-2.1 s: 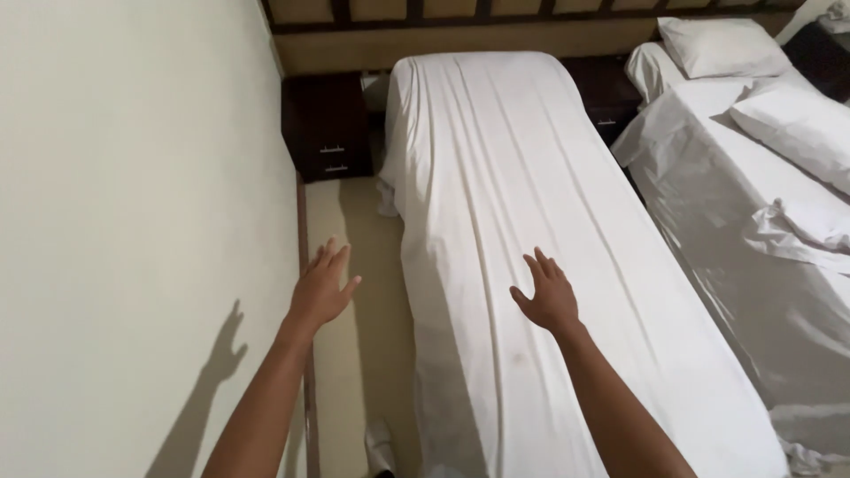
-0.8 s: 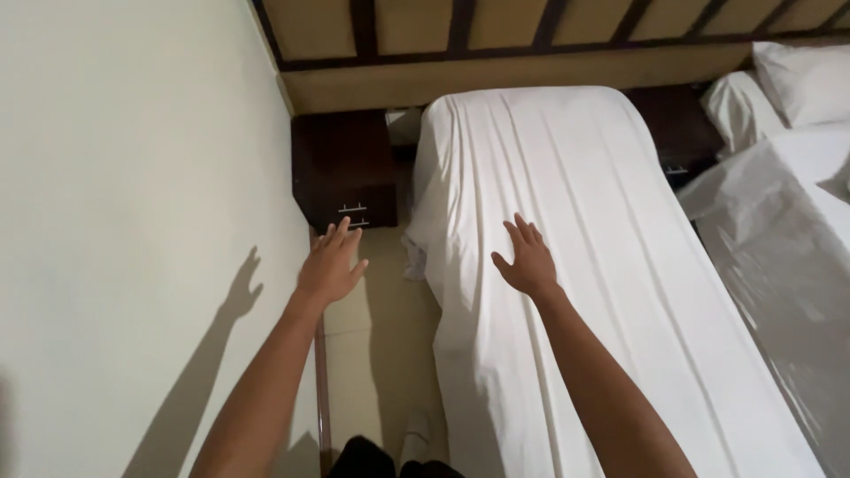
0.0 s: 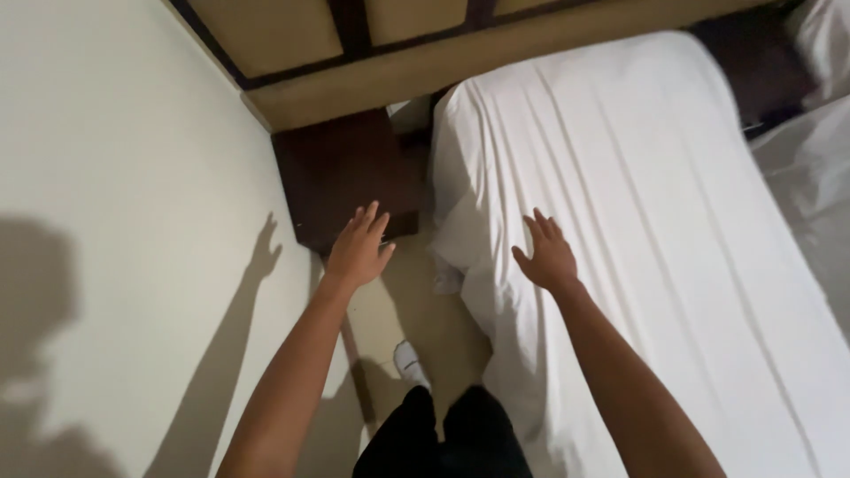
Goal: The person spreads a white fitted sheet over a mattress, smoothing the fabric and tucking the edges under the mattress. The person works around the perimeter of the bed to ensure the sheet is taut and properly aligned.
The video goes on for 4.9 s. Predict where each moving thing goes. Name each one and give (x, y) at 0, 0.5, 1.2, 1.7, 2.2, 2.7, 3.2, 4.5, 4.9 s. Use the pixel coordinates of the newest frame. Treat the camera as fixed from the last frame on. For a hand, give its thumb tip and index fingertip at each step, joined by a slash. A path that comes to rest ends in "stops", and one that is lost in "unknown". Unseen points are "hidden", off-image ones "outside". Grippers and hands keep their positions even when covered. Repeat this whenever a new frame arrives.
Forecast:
white bed sheet: (644, 252) (644, 252) (581, 150) (573, 149) (585, 150) (577, 157) (580, 156) (597, 184) (608, 198)
left hand: (391, 245)/(384, 213) (413, 184)/(409, 161) (472, 176)/(480, 158) (474, 174)/(482, 161) (464, 168)/(464, 157) (462, 148)/(467, 129) (479, 150)/(484, 142) (502, 198)/(511, 193) (499, 205)/(503, 201)
right hand: (514, 252)/(527, 217) (497, 193)/(507, 167) (490, 195)/(492, 165) (490, 187)/(488, 168) (469, 190)/(467, 170) (489, 171)/(496, 142) (489, 171)/(487, 149) (507, 218)/(513, 193) (505, 225)/(505, 203)

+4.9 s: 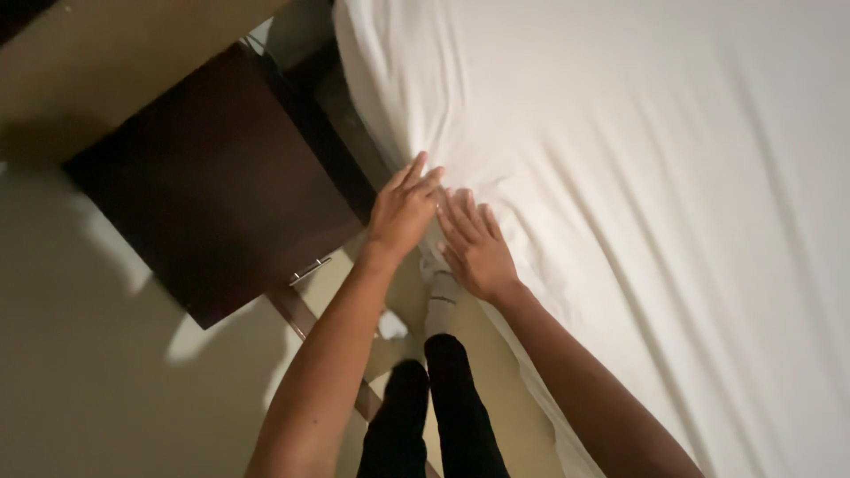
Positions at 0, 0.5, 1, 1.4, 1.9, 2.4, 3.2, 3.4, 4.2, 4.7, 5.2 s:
white bed sheet: (644, 206) (617, 218) (620, 232) (633, 232) (675, 277) (696, 313) (687, 376) (683, 411) outside outside outside
left hand: (432, 196)/(439, 186) (456, 229)/(475, 211) (423, 206)/(428, 184) (464, 229)/(486, 210) (445, 238)/(457, 221) (494, 290)/(527, 270) (495, 365)/(527, 348) (504, 388)/(530, 372) (524, 458)/(542, 434) (539, 462)/(561, 449) outside
right hand: (445, 245)/(444, 202) (473, 268)/(492, 222) (457, 253)/(467, 207) (474, 272)/(506, 219) (477, 279)/(479, 245) (500, 333)/(536, 291) (497, 413)/(531, 358) (505, 422)/(536, 384) outside/(589, 455) outside/(566, 451) outside

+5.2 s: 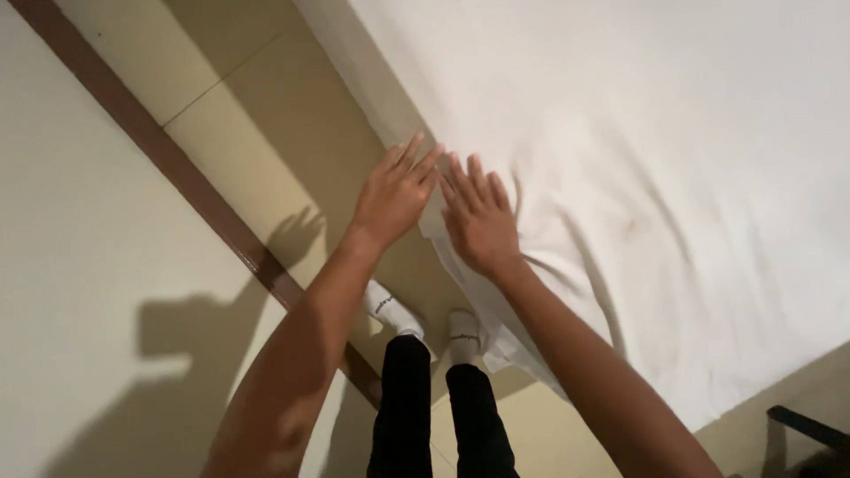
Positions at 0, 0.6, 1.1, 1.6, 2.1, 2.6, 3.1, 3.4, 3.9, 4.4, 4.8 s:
white bed sheet: (611, 166) (622, 201) (621, 231) (600, 250) (603, 251) (616, 242) (630, 253) (669, 261) (706, 235) (685, 356) (688, 378)
left hand: (421, 184)/(435, 164) (463, 258)/(485, 243) (462, 300)/(475, 281) (490, 336)/(511, 327) (506, 347)/(508, 337) (531, 395)/(547, 364) (548, 393)/(546, 359) (572, 411)/(569, 371) (588, 403)/(577, 363) (590, 418)/(601, 398) (588, 433)/(603, 421)
right hand: (447, 213)/(444, 171) (485, 303)/(501, 264) (478, 328)/(476, 296) (517, 364)/(522, 337) (563, 376)/(577, 341) (559, 368)/(584, 316) (563, 413)/(567, 340) (583, 421)/(589, 350) (574, 397)/(597, 347) (574, 414)/(605, 389) (573, 423)/(604, 409)

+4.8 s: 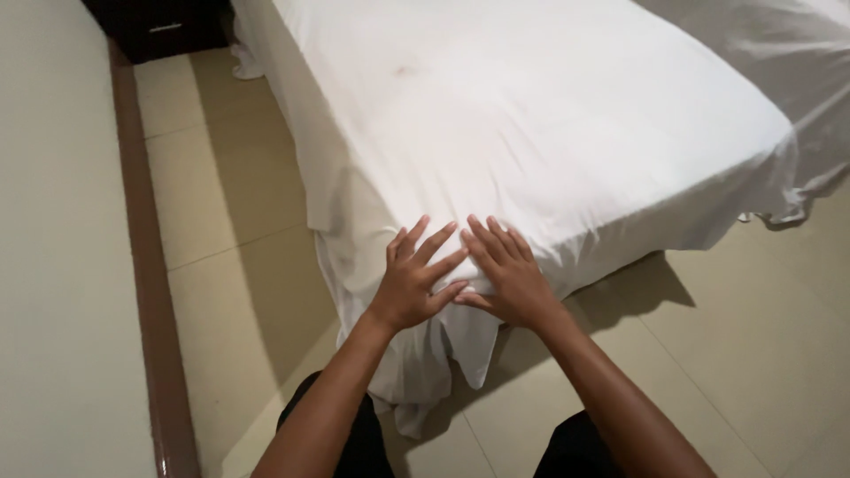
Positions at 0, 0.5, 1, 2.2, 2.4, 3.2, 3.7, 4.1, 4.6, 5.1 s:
white bed sheet: (498, 133) (488, 147) (492, 129) (503, 142) (507, 140) (495, 141) (513, 149) (514, 156) (511, 155) (521, 152)
left hand: (465, 288)/(468, 252) (466, 279)/(472, 268) (470, 274)/(475, 258) (481, 286)/(483, 246) (488, 270)/(493, 252) (481, 282)/(487, 263) (463, 314)/(477, 261) (465, 326)/(472, 265) (461, 311)/(477, 287) (461, 317)/(475, 295)
right hand: (458, 301)/(464, 233) (467, 288)/(467, 247) (479, 286)/(475, 254) (537, 260)/(530, 239) (545, 253)/(538, 237) (547, 265)/(541, 257) (489, 315)/(504, 275) (512, 309)/(503, 297) (519, 323)/(510, 307) (509, 311)/(509, 286)

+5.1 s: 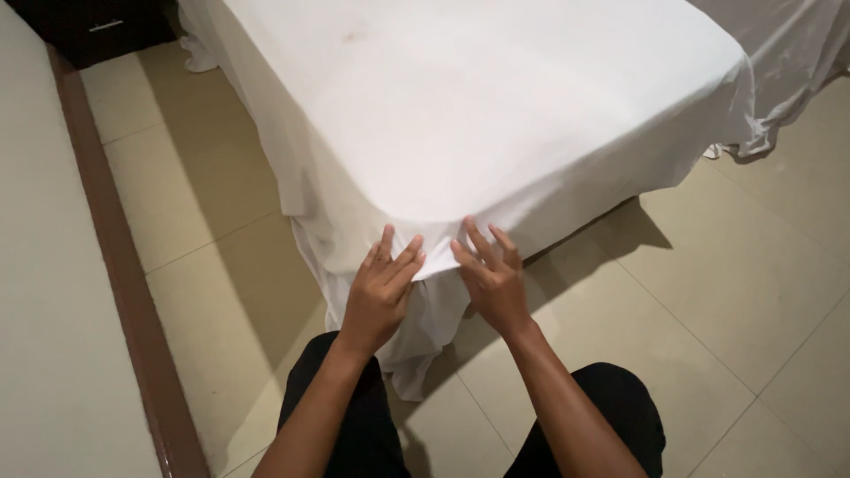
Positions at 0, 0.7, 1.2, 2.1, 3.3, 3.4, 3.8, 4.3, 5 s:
white bed sheet: (452, 106) (450, 100) (459, 99) (465, 99) (444, 109) (445, 112) (443, 118) (424, 128) (429, 120)
left hand: (410, 276)/(421, 253) (436, 250)/(453, 236) (477, 265)/(475, 231) (493, 247)/(507, 233) (409, 282)/(421, 214) (397, 280)/(393, 210) (371, 269)/(349, 213) (346, 266)/(352, 234) (396, 299)/(388, 244)
right hand: (460, 268)/(456, 242) (491, 247)/(482, 222) (513, 232)/(504, 220) (520, 229)/(515, 205) (428, 278)/(447, 228) (424, 274)/(444, 226) (375, 279)/(377, 234) (377, 268)/(371, 240) (407, 284)/(403, 241)

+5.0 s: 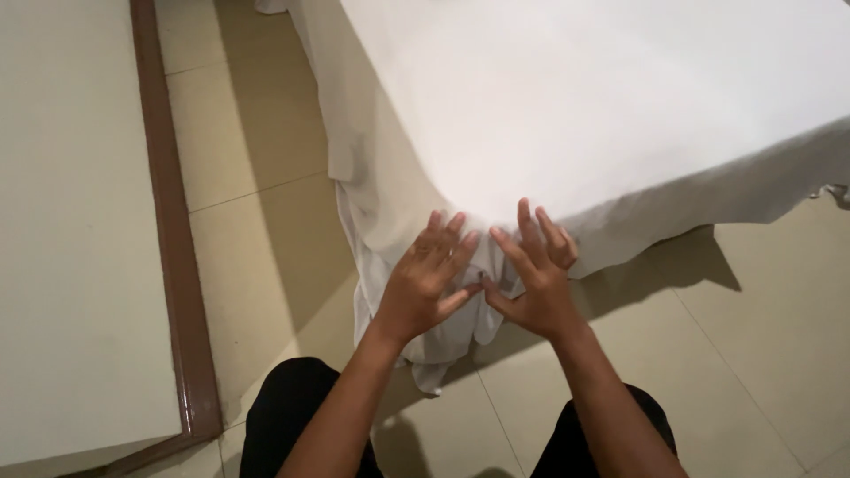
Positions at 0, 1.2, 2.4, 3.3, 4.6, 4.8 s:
white bed sheet: (545, 106) (566, 112) (565, 112) (561, 111) (544, 117) (552, 118)
left hand: (471, 288)/(476, 233) (478, 283)/(491, 254) (525, 274)/(551, 263) (475, 266)/(484, 235) (441, 298)/(459, 251) (480, 270)/(489, 222)
right hand: (484, 275)/(491, 231) (513, 287)/(513, 256) (574, 259)/(567, 243) (503, 277)/(521, 236) (483, 267)/(495, 223) (489, 255)/(516, 209)

